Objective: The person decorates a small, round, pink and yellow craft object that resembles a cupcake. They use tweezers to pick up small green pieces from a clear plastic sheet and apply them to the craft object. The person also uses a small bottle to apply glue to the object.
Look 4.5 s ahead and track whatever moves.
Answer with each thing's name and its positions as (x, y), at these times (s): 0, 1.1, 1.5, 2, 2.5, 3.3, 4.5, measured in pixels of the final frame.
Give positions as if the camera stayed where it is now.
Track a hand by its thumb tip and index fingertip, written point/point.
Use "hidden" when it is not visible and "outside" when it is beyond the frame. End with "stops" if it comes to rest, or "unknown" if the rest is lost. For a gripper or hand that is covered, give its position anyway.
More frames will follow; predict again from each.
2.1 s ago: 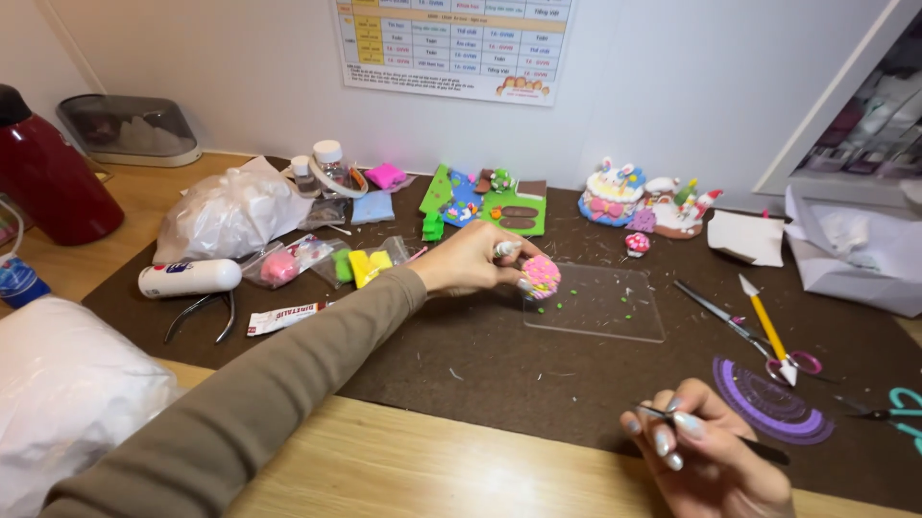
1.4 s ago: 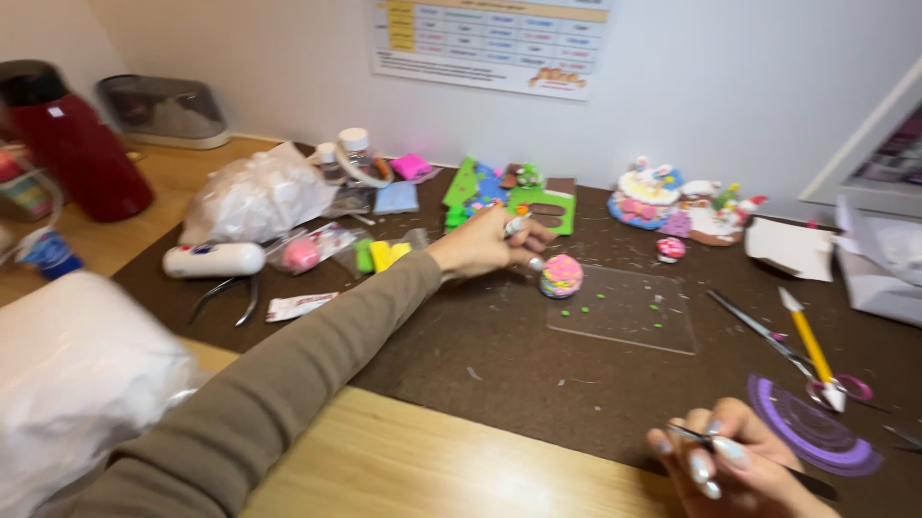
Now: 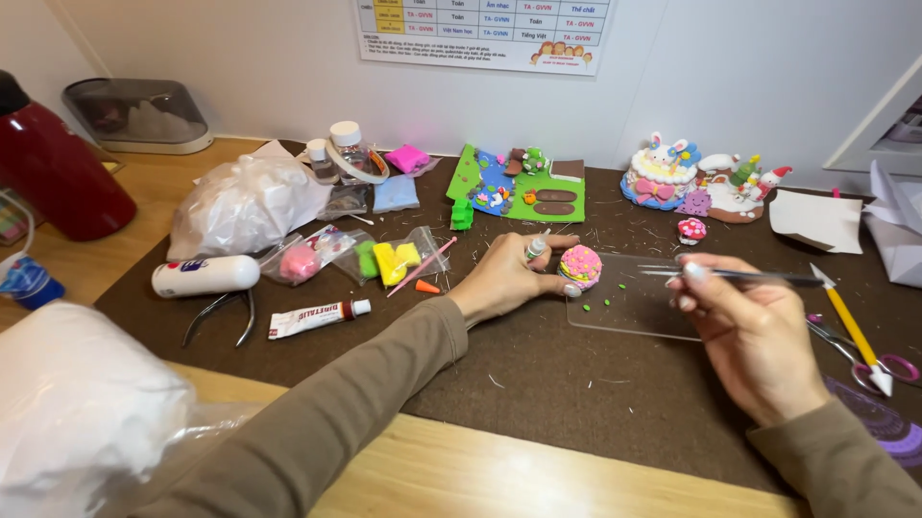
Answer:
pink and yellow clay cupcake: (581, 268) (733, 270) (736, 270) (728, 272) (733, 275) stops
small glue bottle with white nozzle: (537, 248) (615, 265) (619, 279) (621, 288) (628, 298) (637, 314) (638, 318)
metal tweezers: (732, 275) (771, 394) (775, 378) (767, 378) (759, 388) stops
small green clay leaf: hidden (750, 290) (763, 293) (746, 305) (745, 316) (751, 324) (749, 326)
left hand: (573, 292)/(519, 268) (741, 310)/(620, 300) (742, 313)/(626, 306) (737, 314)/(625, 309) (747, 321)/(635, 314) (755, 327)/(645, 324) (749, 327)/(645, 326)
right hand: (692, 277)/(686, 263) (758, 386)/(787, 378) (761, 380)/(782, 374) (753, 382)/(756, 364) (765, 403)/(786, 429) (772, 407)/(768, 428) (770, 404)/(784, 432)

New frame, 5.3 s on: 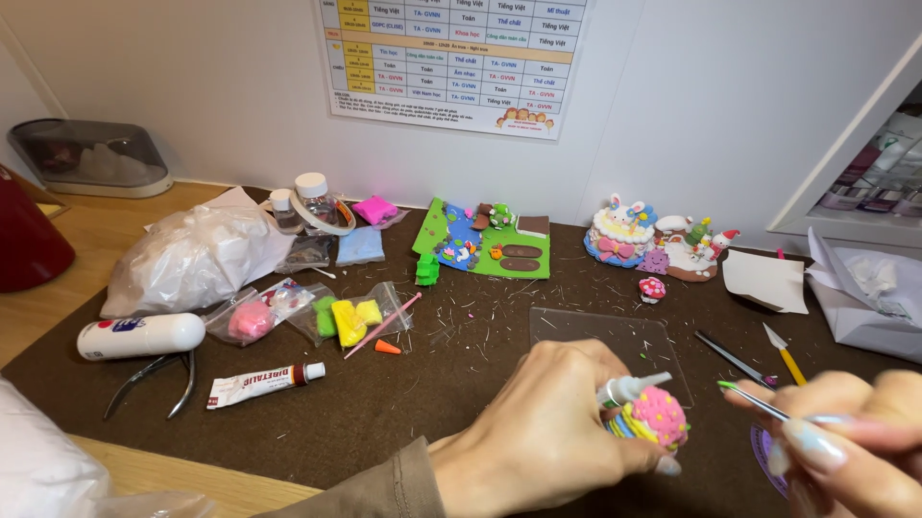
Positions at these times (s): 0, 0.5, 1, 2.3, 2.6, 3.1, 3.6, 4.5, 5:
pink and yellow clay cupcake: (651, 419) (653, 436) (654, 437) (692, 378) (700, 386) stops
small glue bottle with white nozzle: (625, 390) (637, 402) (637, 403) (569, 400) (570, 411) (576, 422) stops
metal tweezers: (795, 424) (788, 431) (787, 432) (767, 471) (756, 477) stops
small green clay leaf: (725, 384) (702, 386) (698, 387) (732, 411) stops
left hand: (671, 463)/(629, 411) (665, 478)/(600, 462) (672, 479)/(604, 461) (704, 423)/(580, 437) (707, 433)/(593, 446) (718, 441)/(601, 450) stops
right hand: (818, 441)/(832, 441) (795, 447)/(823, 442) (794, 451)/(816, 438) (752, 483)/(790, 514) (740, 490)/outside (747, 462)/outside (743, 459)/outside (752, 464)/outside (745, 471)/outside

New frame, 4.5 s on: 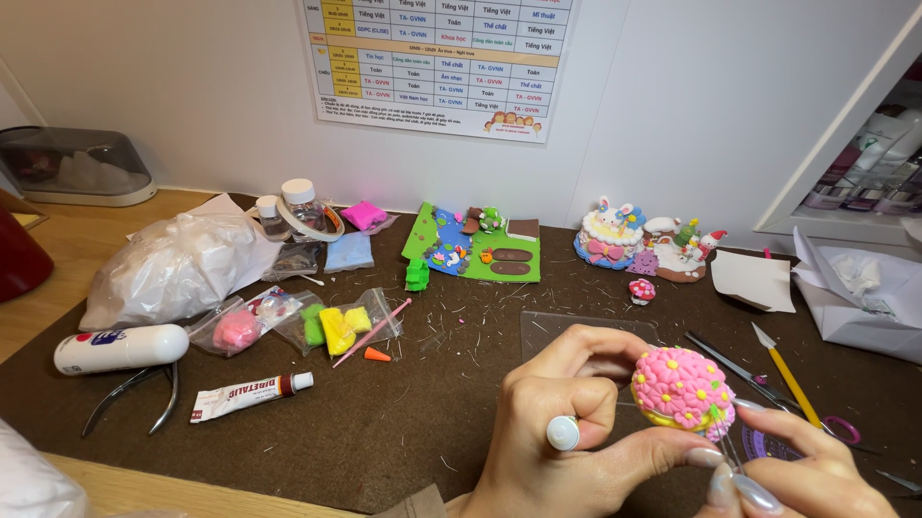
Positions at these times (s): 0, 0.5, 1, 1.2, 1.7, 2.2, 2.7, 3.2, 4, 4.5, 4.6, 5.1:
pink and yellow clay cupcake: (681, 391) (682, 392) (684, 394) (683, 394) (684, 397) (692, 399) (690, 399) (691, 400) (563, 318) stops
small glue bottle with white nozzle: (562, 433) (563, 434) (561, 436) (562, 436) (562, 438) (552, 432) (556, 435) (555, 433) (477, 292) stops
metal tweezers: (739, 475) (743, 474) (748, 473) (752, 472) (755, 474) (787, 475) (763, 473) (769, 474) (702, 350) (658, 360) (660, 362) (662, 368)
left hand: (704, 445)/(578, 456) (701, 450)/(584, 458) (701, 451)/(585, 459) (703, 451)/(584, 459) (706, 454)/(584, 461) (696, 448)/(573, 455) (699, 448)/(571, 455) (695, 446)/(571, 451) (546, 336)/(480, 320) (555, 339)/(485, 329) (555, 334)/(485, 331) (557, 328)/(487, 333)
right hand: (740, 465)/outside (734, 471)/outside (743, 476)/(758, 516) (742, 486)/(752, 504) (745, 489)/outside (799, 508)/(775, 514) (776, 497)/(781, 515) outside/(791, 493) (646, 298)/(614, 289) (578, 354)/(581, 297) stops

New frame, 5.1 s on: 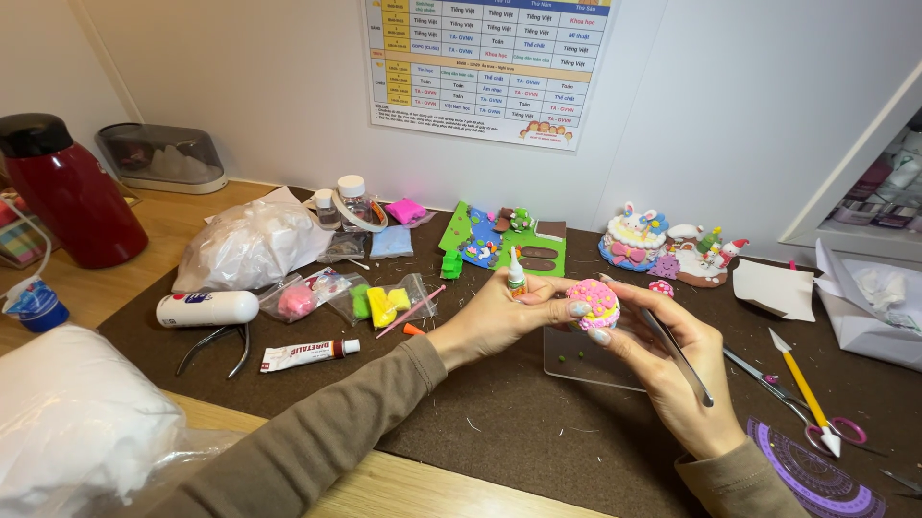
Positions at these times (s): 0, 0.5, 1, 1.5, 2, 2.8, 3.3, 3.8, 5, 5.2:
pink and yellow clay cupcake: (592, 305) (593, 307) (593, 305) (594, 306) (593, 304) (558, 317) (508, 335) stops
small glue bottle with white nozzle: (516, 275) (514, 273) (514, 275) (515, 276) (517, 275) (504, 300) (464, 322) (437, 317) stops
metal tweezers: (674, 348) (677, 349) (678, 349) (679, 349) (676, 359) (717, 347) (732, 345) (735, 355) (655, 408) (628, 407)
left hand: (581, 308)/(520, 310) (583, 305)/(519, 309) (582, 302)/(521, 314) (582, 307)/(520, 308) (581, 323)/(521, 306) (552, 333)/(538, 318) (505, 361)/(452, 341) (491, 334)/(438, 339) (490, 329)/(439, 338) (487, 321)/(435, 334)
right hand: (597, 334)/(603, 289) (598, 334)/(603, 290) (598, 334)/(604, 289) (599, 334)/(605, 290) (597, 338)/(609, 289) (678, 296)/(653, 286) (696, 299)/(679, 316) (678, 341)/(677, 317) (627, 372)/(608, 353) (597, 377)/(588, 365)

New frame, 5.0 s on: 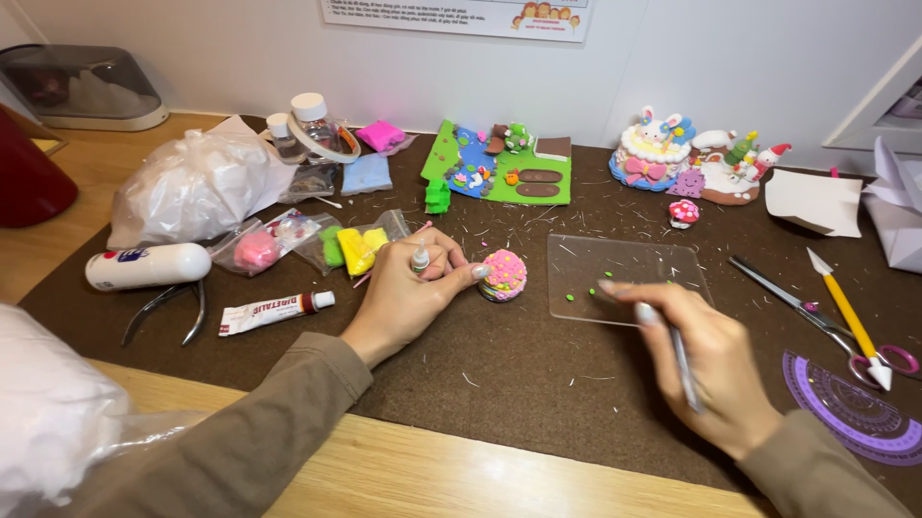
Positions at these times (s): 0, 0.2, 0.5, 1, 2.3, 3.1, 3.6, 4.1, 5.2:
small glue bottle with white nozzle: (419, 260) (417, 258) (419, 257) (418, 257) (438, 268) (443, 270) stops
metal tweezers: (678, 353) (645, 350) (691, 344) (683, 352) (728, 305) (714, 304) (696, 294) stops
left hand: (481, 269)/(419, 284) (477, 261)/(415, 280) (477, 258)/(416, 281) (476, 257)/(414, 280) (502, 286)/(441, 284) (498, 297)/(434, 289) (504, 300)/(439, 294) stops
right hand: (646, 312)/(622, 290) (608, 319)/(596, 304) (650, 319)/(635, 302) (641, 331)/(625, 314) (668, 287)/(660, 273) (660, 299)/(660, 285) (650, 285)/(647, 291) stops

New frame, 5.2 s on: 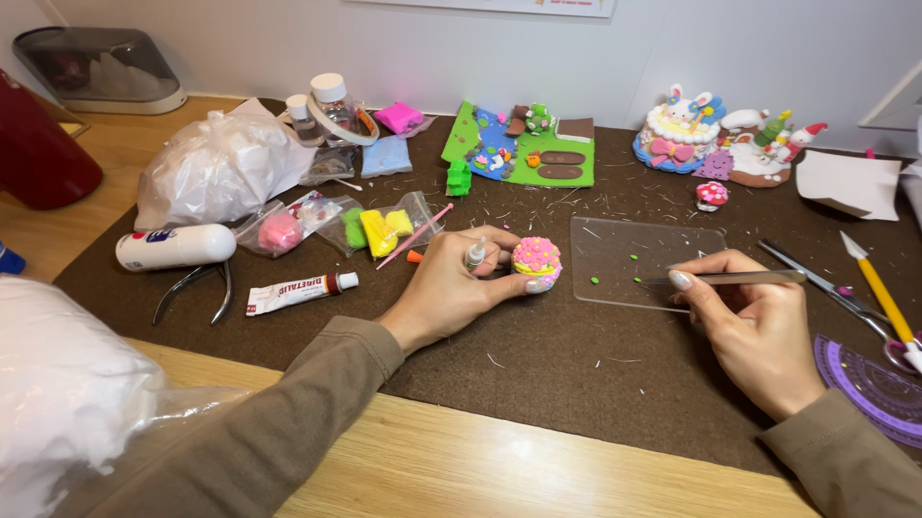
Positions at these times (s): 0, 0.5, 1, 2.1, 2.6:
metal tweezers: (725, 278) (726, 274) (737, 263) (752, 266) (783, 266)
small green clay leaf: (637, 279) (642, 276) (647, 283) (651, 283) (760, 274)
right hand: (677, 272)/(675, 280) (687, 266)/(682, 261) (701, 257)/(689, 261) (714, 267)/(702, 270) (798, 244)/(788, 261)

